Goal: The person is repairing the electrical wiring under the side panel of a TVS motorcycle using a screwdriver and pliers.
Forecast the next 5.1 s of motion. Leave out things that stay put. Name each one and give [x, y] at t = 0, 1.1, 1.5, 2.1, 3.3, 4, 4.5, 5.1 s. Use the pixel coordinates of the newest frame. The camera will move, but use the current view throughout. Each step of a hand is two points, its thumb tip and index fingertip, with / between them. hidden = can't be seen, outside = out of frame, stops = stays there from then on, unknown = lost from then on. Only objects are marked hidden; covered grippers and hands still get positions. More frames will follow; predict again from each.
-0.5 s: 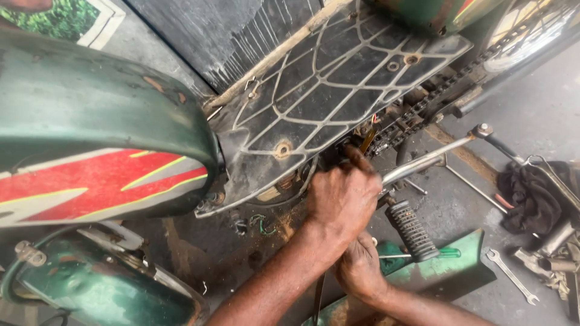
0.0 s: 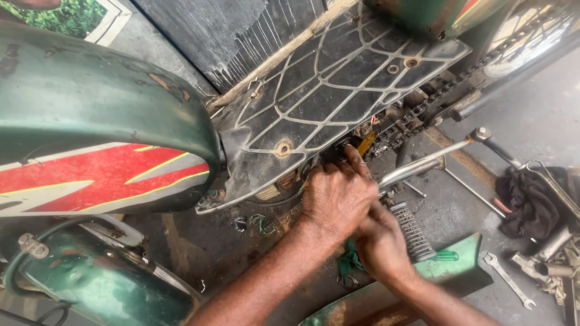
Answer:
yellow hacksaw blade: [362, 149] [406, 153] [401, 214] [379, 194] [361, 192] [361, 183] [364, 188] [358, 189]
left hand: [357, 177]/[347, 146] [406, 166]/[409, 178] [382, 144]/[378, 122] [380, 125]/[378, 120] [382, 125]/[371, 138] [384, 123]/[370, 152] [381, 123]/[369, 142] [376, 130]/[371, 133]
right hand: [355, 219]/[348, 204] [413, 186]/[421, 149] [404, 186]/[422, 138] [379, 161]/[410, 125] [359, 158]/[402, 125] [362, 150]/[405, 118] [374, 143]/[407, 115] [373, 153]/[403, 123]

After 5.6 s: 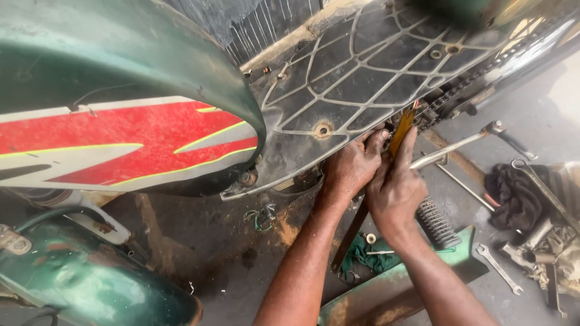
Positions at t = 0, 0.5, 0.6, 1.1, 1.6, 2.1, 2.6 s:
yellow hacksaw blade: [372, 190] [368, 194] [375, 201] [374, 213] [375, 199] [371, 193] [368, 198]
right hand: [388, 155]/[418, 128] [384, 165]/[412, 136] [387, 169]/[412, 139] [389, 170]/[410, 142] [386, 164]/[411, 136] [389, 158]/[413, 130] [382, 166]/[409, 139]

